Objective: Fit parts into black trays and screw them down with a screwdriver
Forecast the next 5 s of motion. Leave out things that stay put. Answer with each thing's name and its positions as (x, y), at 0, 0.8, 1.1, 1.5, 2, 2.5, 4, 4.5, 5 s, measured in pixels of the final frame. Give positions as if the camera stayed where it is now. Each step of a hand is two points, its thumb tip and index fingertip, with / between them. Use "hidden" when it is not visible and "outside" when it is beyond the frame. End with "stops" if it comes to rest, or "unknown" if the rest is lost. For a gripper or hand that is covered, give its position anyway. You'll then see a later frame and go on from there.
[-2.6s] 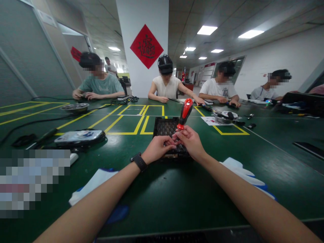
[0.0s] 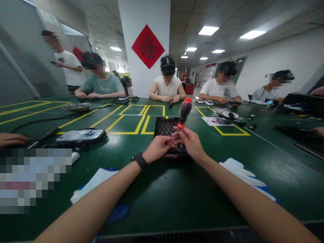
red and black screwdriver: (181, 126) (188, 131) (184, 132) (189, 130) (189, 133) (196, 125) (180, 139) (188, 132) (197, 127)
left hand: (175, 145)/(177, 146) (162, 135)/(163, 133) (161, 137)/(163, 136) (162, 138)/(163, 136) (163, 137)/(163, 139) (162, 137)/(162, 140) (166, 139)/(164, 143) (163, 133)/(165, 141) (172, 138)/(170, 145)
right hand: (181, 132)/(175, 128) (195, 125)/(192, 128) (189, 129)/(188, 130) (197, 126)/(194, 131) (198, 126)/(195, 132) (208, 124)/(196, 125) (174, 145)/(172, 142) (183, 134)/(182, 129) (197, 126)/(193, 127)

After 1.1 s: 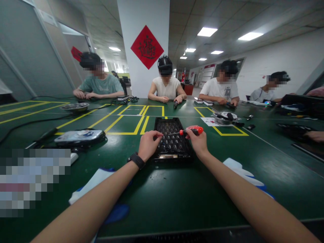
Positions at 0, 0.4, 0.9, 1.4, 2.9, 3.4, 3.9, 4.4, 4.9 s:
red and black screwdriver: (184, 132) (189, 131) (189, 133) (195, 125) (180, 140) (188, 132) (196, 128) (198, 128) (195, 129)
left hand: (161, 137)/(163, 137) (162, 139)/(163, 136) (163, 138)/(163, 139) (162, 138)/(162, 140) (165, 139)/(164, 143) (162, 134)/(164, 141) (171, 139)/(170, 146) (171, 145)/(173, 143) (170, 145)/(174, 143)
right hand: (188, 129)/(188, 131) (196, 126)/(194, 132) (197, 126)/(195, 133) (208, 124)/(196, 126) (174, 146)/(172, 143) (183, 134)/(182, 130) (197, 126)/(193, 127) (202, 125)/(197, 126) (197, 126)/(193, 127)

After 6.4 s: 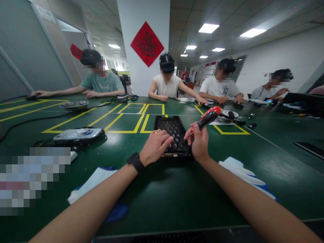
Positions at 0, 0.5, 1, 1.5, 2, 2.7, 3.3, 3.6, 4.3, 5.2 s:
red and black screwdriver: (196, 127) (193, 128) (194, 129) (194, 128) (197, 127) (198, 126) (197, 124) (186, 122) (184, 122) (187, 128)
left hand: (173, 138)/(173, 143) (176, 144)/(176, 151) (175, 144)/(176, 152) (176, 144)/(176, 152) (176, 143)/(178, 151) (174, 140)/(179, 148) (188, 144)/(185, 143) (182, 142)/(182, 142) (180, 144)/(181, 142) (180, 143)/(177, 143)
right hand: (197, 125)/(192, 127) (190, 128)/(187, 129) (191, 126)/(188, 128) (192, 126)/(189, 128) (195, 125)/(191, 127) (197, 124)/(193, 127) (198, 122)/(192, 122) (185, 126)/(181, 121) (182, 130)/(179, 127) (179, 134)/(182, 130)

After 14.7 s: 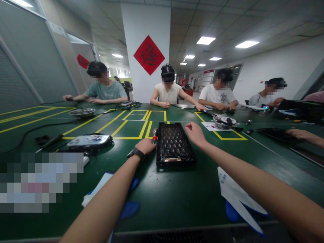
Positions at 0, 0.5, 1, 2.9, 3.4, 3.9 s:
black plastic tray: (174, 142) (174, 142) (174, 142) (259, 154) (255, 153) (255, 152)

